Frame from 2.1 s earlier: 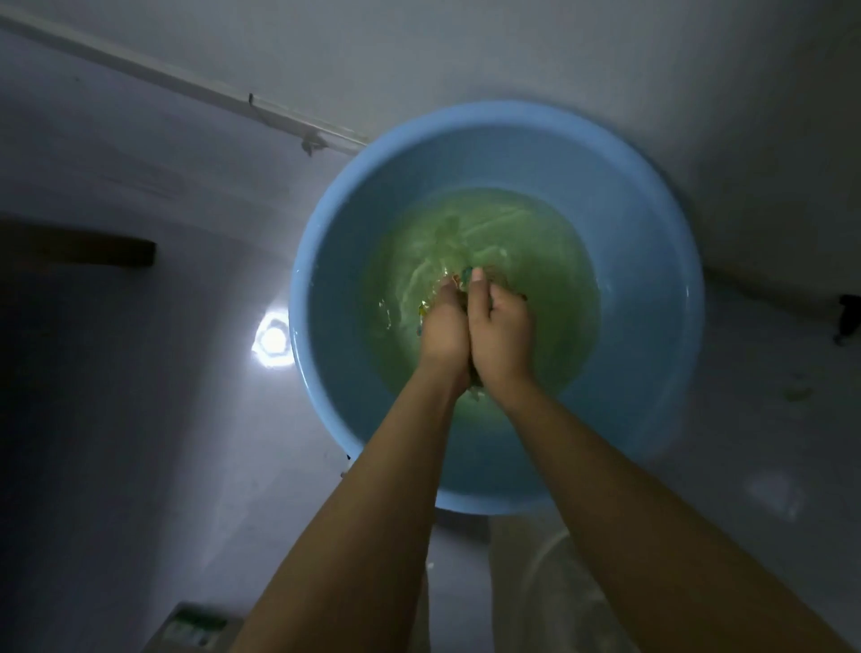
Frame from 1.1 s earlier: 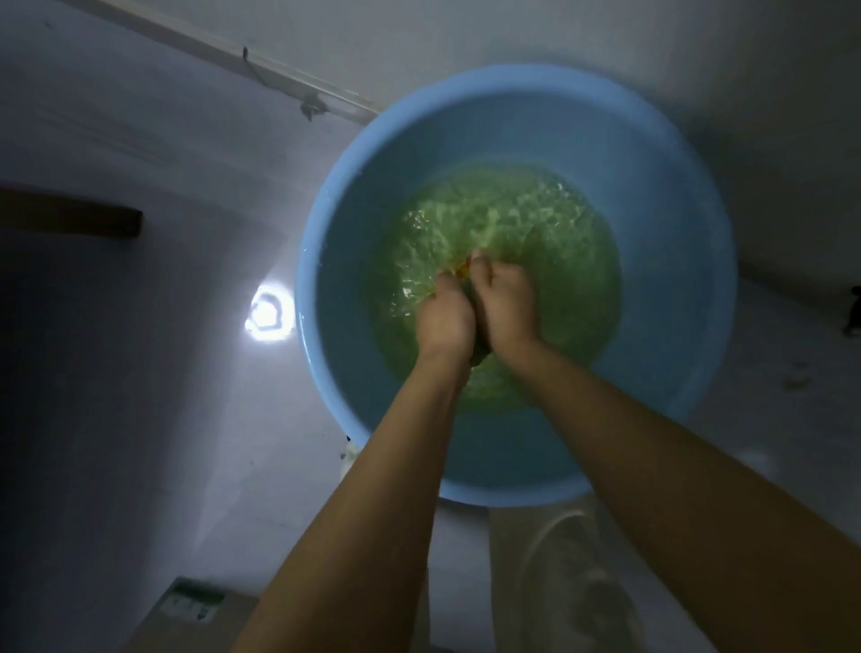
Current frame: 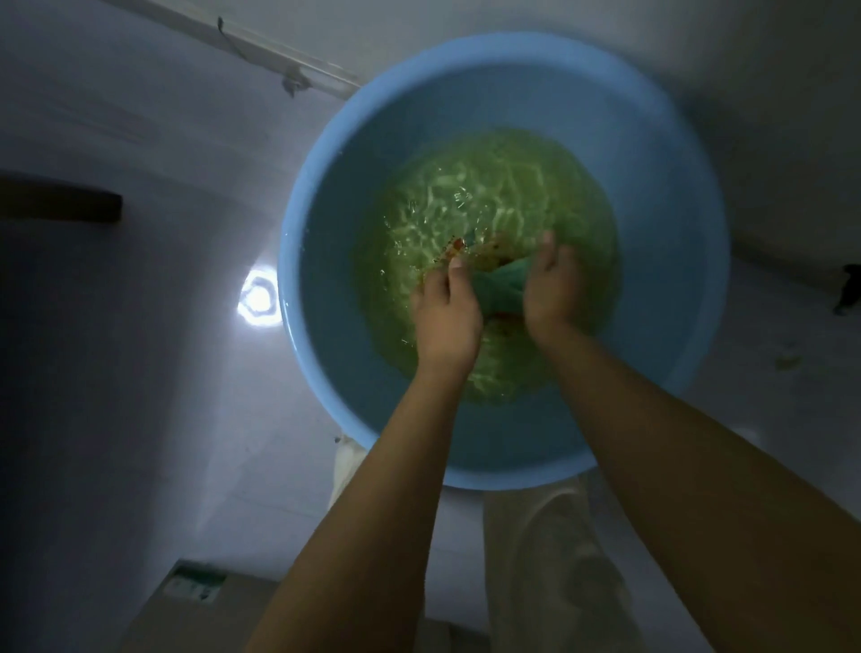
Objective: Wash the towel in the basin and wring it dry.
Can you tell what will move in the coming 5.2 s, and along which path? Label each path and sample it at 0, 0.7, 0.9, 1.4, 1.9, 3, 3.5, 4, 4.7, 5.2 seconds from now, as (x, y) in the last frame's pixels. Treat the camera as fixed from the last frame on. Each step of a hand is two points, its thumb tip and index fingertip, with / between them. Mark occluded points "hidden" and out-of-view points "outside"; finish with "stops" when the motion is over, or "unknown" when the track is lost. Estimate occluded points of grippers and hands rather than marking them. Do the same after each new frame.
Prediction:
green and pink towel: (502, 288) (478, 292) (504, 277) (457, 282) (507, 276) (488, 300) (476, 275) (529, 278) (485, 284) (487, 286)
left hand: (455, 255)/(477, 266) (447, 244)/(476, 278) (440, 248)/(443, 262) (431, 248)/(466, 277) (435, 263)/(449, 265) (430, 278)/(437, 274) (461, 241)/(500, 270) (485, 236)/(525, 241) (455, 241)/(488, 280) (454, 238)/(487, 281)
right hand: (556, 231)/(538, 258) (490, 225)/(481, 275) (583, 228)/(568, 253) (467, 248)/(456, 289) (587, 228)/(571, 254) (550, 268)/(535, 278) (484, 241)/(452, 264) (503, 241)/(478, 248) (493, 229)/(438, 259) (487, 244)/(445, 279)

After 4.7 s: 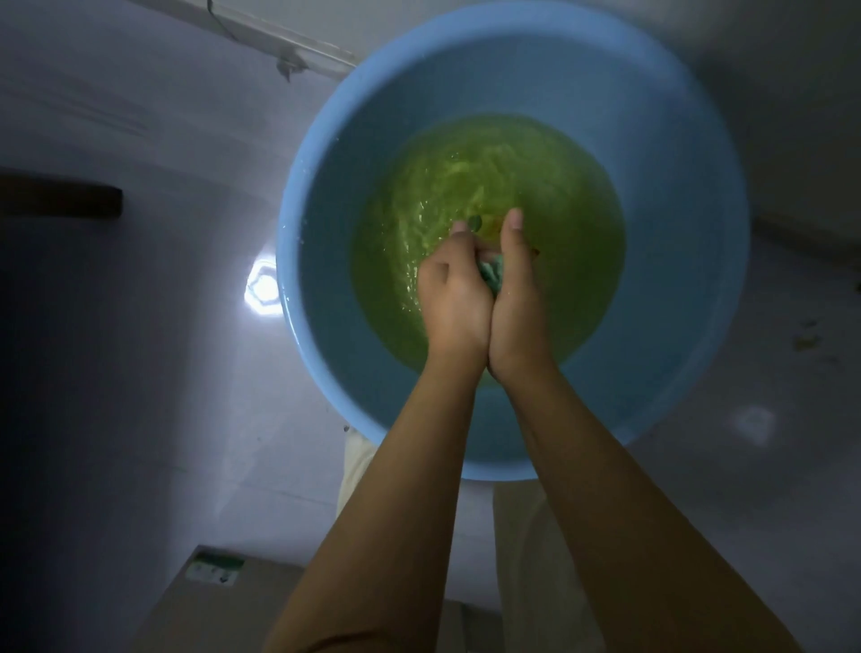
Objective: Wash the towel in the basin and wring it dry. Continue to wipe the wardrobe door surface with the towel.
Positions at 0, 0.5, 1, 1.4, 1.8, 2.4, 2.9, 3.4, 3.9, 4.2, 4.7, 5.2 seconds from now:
green and pink towel: (491, 273) (493, 275) (508, 287) (588, 282) hidden hidden hidden hidden hidden hidden hidden hidden
left hand: (458, 229)/(494, 270) (457, 226)/(492, 271) (471, 242)/(525, 277) (564, 248)/(590, 223) unknown
right hand: (498, 215)/(441, 248) (492, 231)/(449, 269) (513, 242)/(464, 268) (584, 254)/(585, 241) unknown

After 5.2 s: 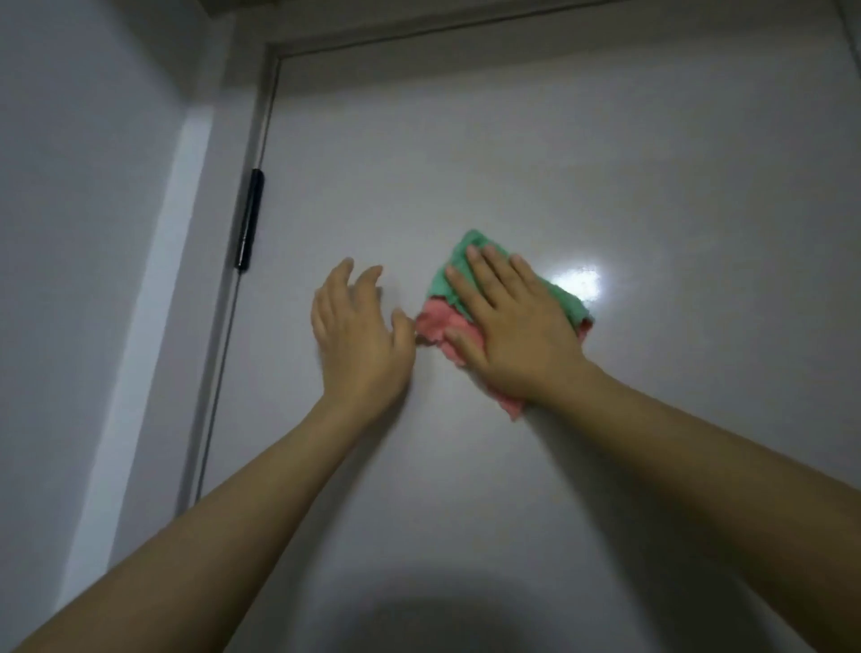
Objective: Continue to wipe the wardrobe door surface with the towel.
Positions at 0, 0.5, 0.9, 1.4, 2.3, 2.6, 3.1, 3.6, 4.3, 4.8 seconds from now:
green and pink towel: (495, 316) (392, 342) (325, 273) (309, 283) (340, 353) (364, 382) (481, 358) (675, 243) (794, 370) outside
left hand: (396, 313)/(374, 271) (288, 352)/(280, 316) (264, 356)/(262, 319) (266, 360)/(249, 320) (255, 356)/(246, 324) (260, 367)/(251, 337) (379, 343)/(363, 306) (511, 349)/(482, 306) (590, 347)/(552, 304) (697, 367)/(649, 313)
right hand: (452, 323)/(462, 270) (355, 345)/(359, 298) (283, 269)/(300, 219) (260, 300)/(265, 242) (302, 374)/(285, 312) (319, 401)/(316, 340) (435, 372)/(425, 306) (624, 236)/(629, 179) (743, 376)/(702, 317) (820, 355)/(790, 288)

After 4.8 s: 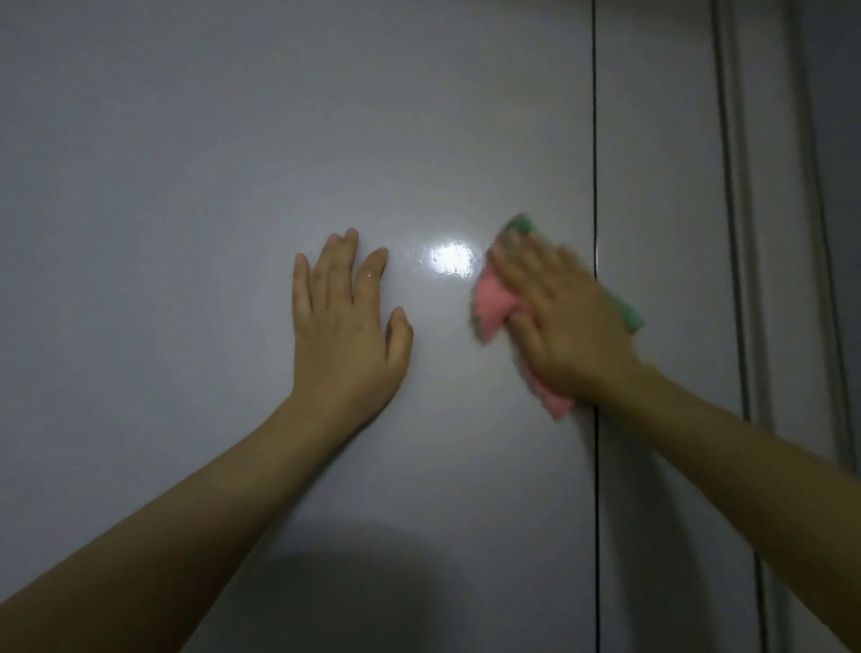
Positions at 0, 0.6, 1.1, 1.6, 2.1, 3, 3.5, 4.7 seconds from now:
green and pink towel: (548, 314) (668, 337) (659, 412) (605, 507) (561, 495) (425, 441) (175, 436) outside
left hand: (397, 307)/(375, 251) (498, 383)/(483, 314) (495, 382)/(480, 312) (495, 383)/(480, 313) (425, 430)/(410, 361) (152, 473)/(143, 393) outside outside
right hand: (507, 307)/(499, 244) (639, 310)/(667, 263) (629, 382)/(662, 333) (555, 476)/(583, 411) (509, 481)/(526, 405) (374, 416)/(398, 352) (119, 424)/(138, 350) outside

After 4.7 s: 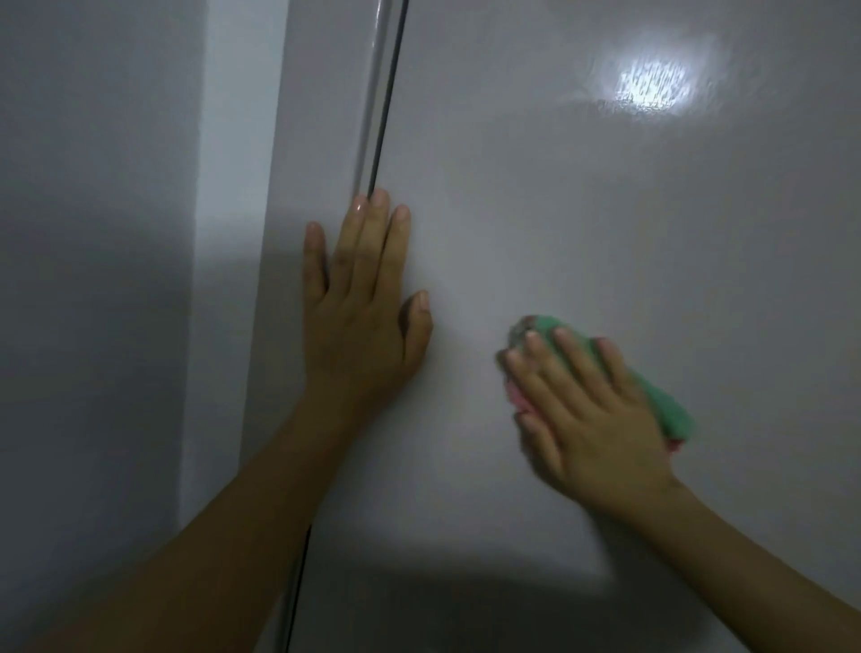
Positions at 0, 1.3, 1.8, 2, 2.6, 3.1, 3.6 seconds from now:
green and pink towel: (588, 390) (808, 478) outside outside outside outside outside
left hand: (414, 284)/(389, 205) (574, 427)/(546, 351) (696, 463)/(667, 383) (772, 475)/(730, 394) outside outside outside
right hand: (522, 399)/(511, 341) (740, 438)/(760, 377) outside (852, 468)/outside outside outside outside

